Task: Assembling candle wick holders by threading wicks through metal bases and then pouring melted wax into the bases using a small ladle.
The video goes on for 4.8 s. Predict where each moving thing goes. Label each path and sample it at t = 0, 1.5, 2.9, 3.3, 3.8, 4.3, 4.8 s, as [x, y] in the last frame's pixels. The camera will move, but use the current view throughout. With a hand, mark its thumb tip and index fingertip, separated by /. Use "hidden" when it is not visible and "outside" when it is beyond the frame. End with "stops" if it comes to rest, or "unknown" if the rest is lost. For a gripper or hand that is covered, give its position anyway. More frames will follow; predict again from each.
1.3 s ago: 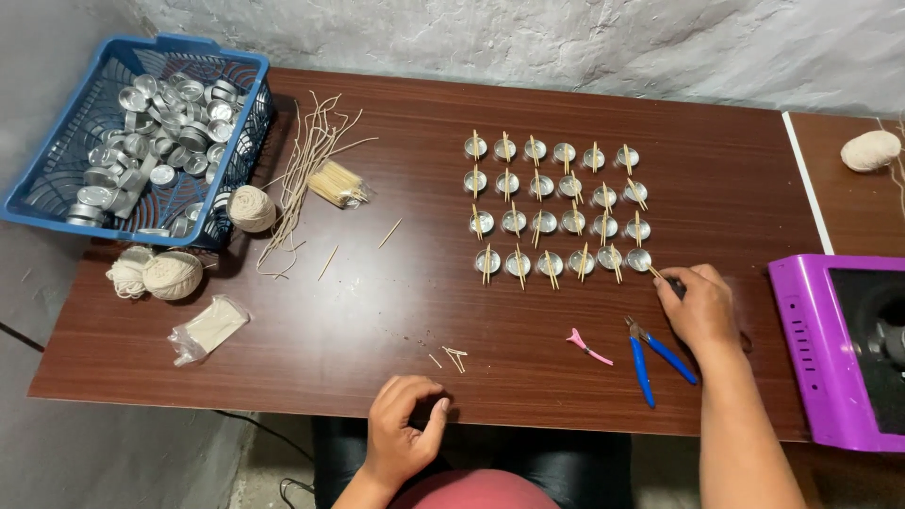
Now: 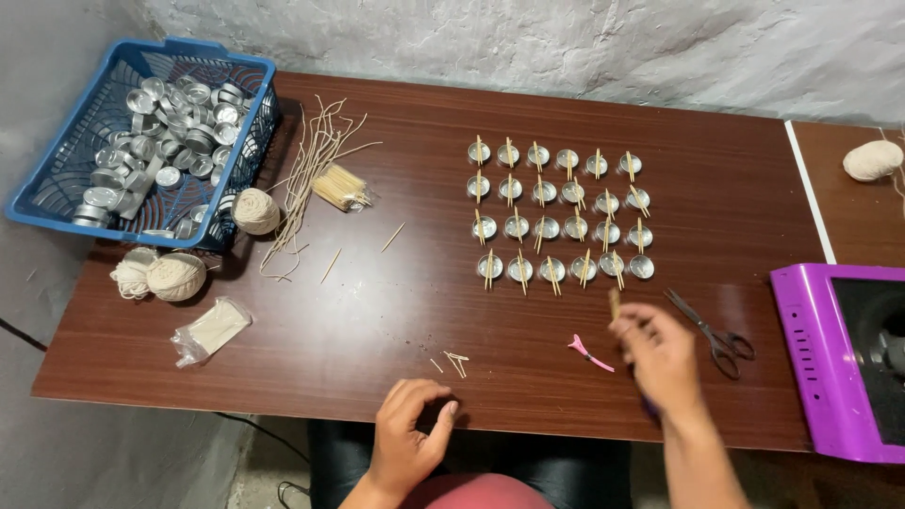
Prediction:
small metal tealight cup: [641, 267] [544, 355] [524, 363] [522, 363] [520, 359] [519, 350] [516, 349]
pair of wooden toothpicks: [615, 305] [435, 404] [494, 437] [458, 366] [453, 365] [460, 375] [450, 378]
left hand: [455, 404]/[451, 395] [444, 411]/[455, 413] [493, 456]/[492, 436] [457, 374]/[456, 368] [455, 374]/[455, 369] [463, 383]/[462, 379] [453, 395]/[453, 390]
right hand: [618, 328]/[615, 316] [546, 369]/[555, 339] [554, 448]/[547, 431] [520, 382]/[521, 366] [516, 378]/[520, 373] [518, 369]/[518, 364] [516, 365]/[512, 361]

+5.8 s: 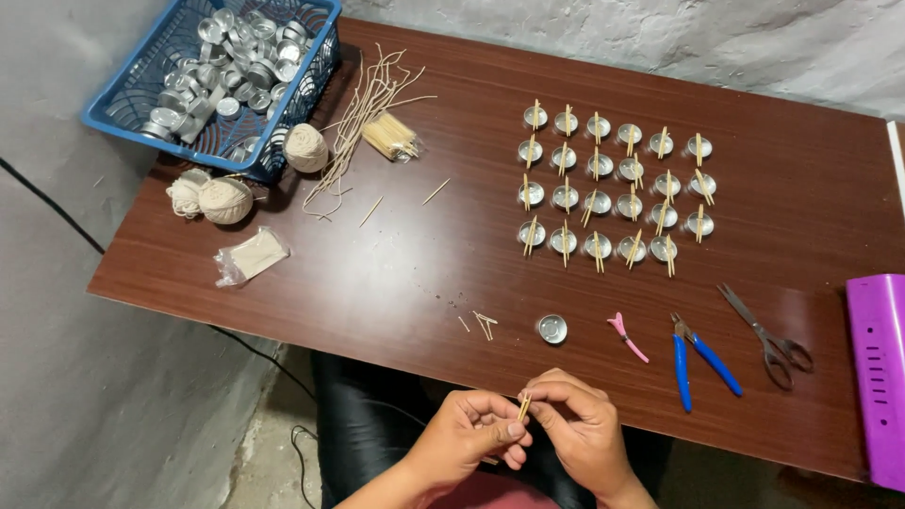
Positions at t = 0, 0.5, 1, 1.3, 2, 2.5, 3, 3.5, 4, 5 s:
pair of wooden toothpicks: [523, 409] [517, 411] [519, 422] [525, 438] [511, 410] [531, 458] [527, 446] [522, 438] [517, 446] [515, 441]
left hand: [524, 428]/[522, 426] [514, 428]/[511, 426] [510, 434]/[511, 438] [517, 447]/[518, 451] [507, 424]/[507, 426] [521, 468]/[519, 471] [516, 460]/[524, 433] [512, 452]/[522, 434] [508, 451]/[524, 443] [502, 450]/[511, 442]
right hand: [525, 401]/[523, 402] [524, 419]/[535, 387] [521, 432]/[528, 400] [525, 443]/[518, 431] [574, 412]/[572, 391] [536, 440]/[529, 438] [529, 445]/[522, 448] [531, 449]/[532, 432] [538, 457]/[521, 445] [531, 452]/[526, 426]

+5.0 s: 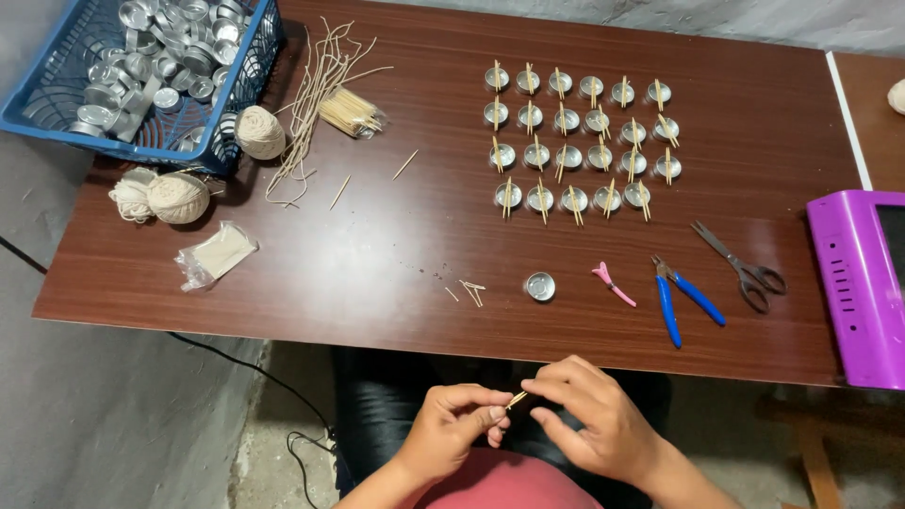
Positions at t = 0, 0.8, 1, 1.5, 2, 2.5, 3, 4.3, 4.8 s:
pair of wooden toothpicks: [516, 400] [513, 391] [516, 396] [517, 407] [522, 396] [516, 396] [520, 421] [524, 423] [530, 433]
left hand: [504, 412]/[512, 403] [497, 401]/[511, 394] [505, 407]/[514, 397] [504, 411]/[521, 407] [498, 409]/[517, 400] [507, 408]/[514, 399] [506, 432]/[507, 426] [513, 433]/[512, 431] [518, 441]/[518, 438]
right hand: [534, 406]/[526, 382] [522, 409]/[513, 403] [522, 404]/[529, 401] [523, 404]/[521, 407] [519, 412]/[515, 393] [524, 400]/[523, 373] [525, 421]/[524, 402] [525, 422]/[520, 411] [524, 427]/[527, 434]

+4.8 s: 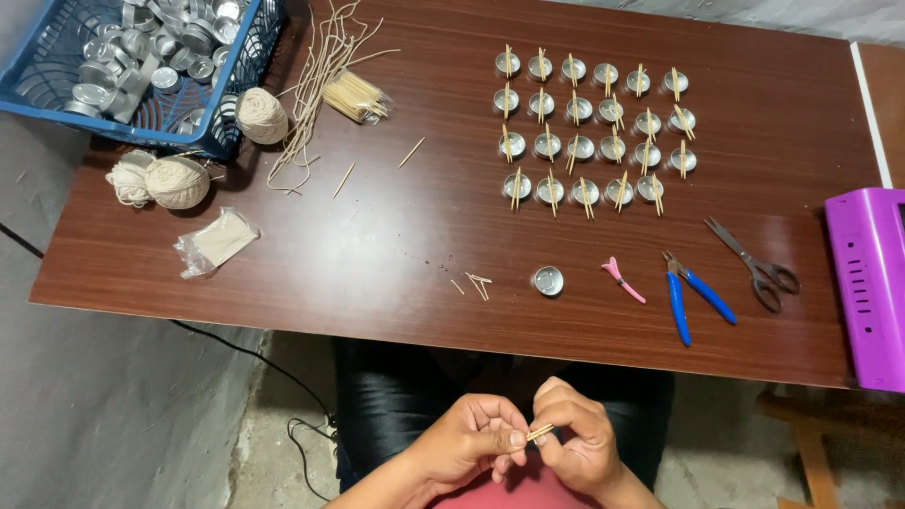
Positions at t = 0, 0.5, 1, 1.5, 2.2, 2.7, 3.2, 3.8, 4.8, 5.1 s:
small metal tealight cup: [547, 280] [547, 280] [547, 280] [547, 280] [547, 280] [547, 280] [547, 280] [547, 281] [694, 208] [688, 200]
pair of wooden toothpicks: [537, 433] [538, 424] [532, 417] [524, 408] [515, 376] [553, 285] [547, 287] [547, 285] [694, 207] [688, 198]
left hand: [524, 439]/[523, 436] [529, 433]/[526, 431] [516, 420]/[518, 427] [509, 410]/[511, 411] [512, 388]/[520, 400] [447, 319]/[446, 308] [424, 293]/[418, 287] stops
right hand: [532, 427]/[535, 434] [534, 420]/[537, 432] [528, 417]/[528, 418] [538, 408]/[539, 404] [508, 411]/[504, 423] [559, 312]/[556, 326] [548, 314]/[547, 329] [533, 295]/[573, 270] [680, 212]/[701, 203] [677, 199]/[698, 192]

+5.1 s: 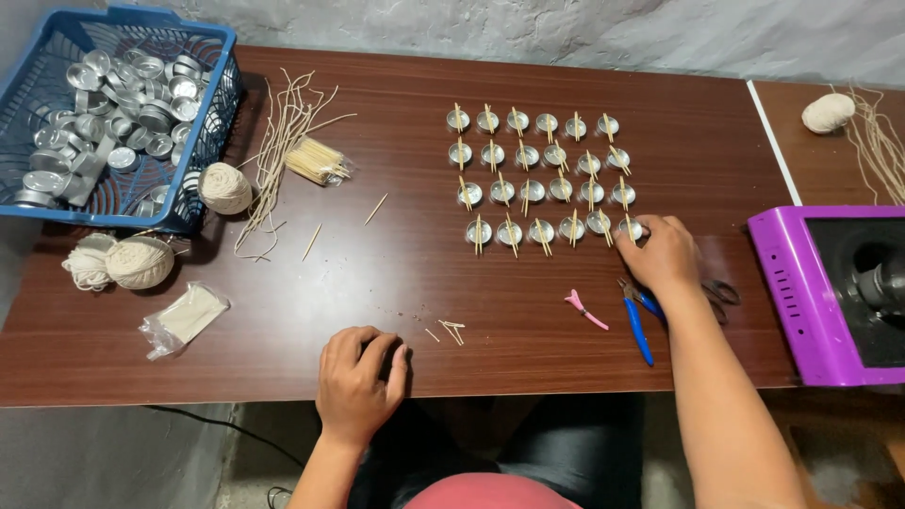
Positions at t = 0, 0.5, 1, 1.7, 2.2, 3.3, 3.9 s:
pink hair clip: [585, 311] [585, 311] [609, 306] [645, 300] stops
blue-handled cutting pliers: [636, 314] [630, 308] [658, 301] [690, 307] stops
left hand: [400, 345]/[395, 343] [399, 347]/[394, 344] [399, 346]/[394, 343] [412, 354]/[409, 344] [383, 324]/[385, 302] [126, 197]/[141, 200] [133, 211]/[135, 202]
right hand: [620, 230]/[638, 221] [605, 303]/[614, 277] [612, 318]/[615, 313] [544, 342]/[550, 324] [544, 342]/[546, 328] stops

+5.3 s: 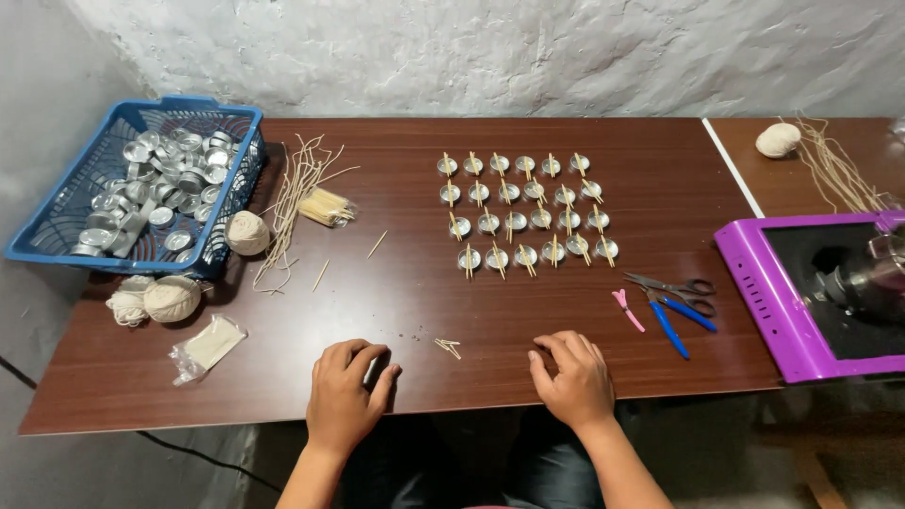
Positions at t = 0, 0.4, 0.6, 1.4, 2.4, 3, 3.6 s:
blue-handled cutting pliers: [670, 314] [670, 314] [670, 314] [670, 314] [670, 314] [659, 309] [651, 319]
dark metal scissors: [674, 290] [674, 290] [674, 290] [674, 290] [674, 290] [659, 286] [650, 299]
bunch of short wick offcuts: [448, 346] [451, 346] [452, 349] hidden [331, 312] stops
left hand: [393, 369]/[385, 353] [441, 352]/[445, 329] [448, 345]/[450, 342] [361, 320]/[360, 319] [345, 356]/[331, 370] [363, 344]/[348, 353] [362, 343]/[348, 352]
right hand: [536, 355]/[536, 342] [537, 356]/[538, 345] [537, 356]/[538, 345] [536, 355]/[537, 341] [579, 344]/[578, 334] [634, 329]/[669, 279] [640, 321]/[653, 296]

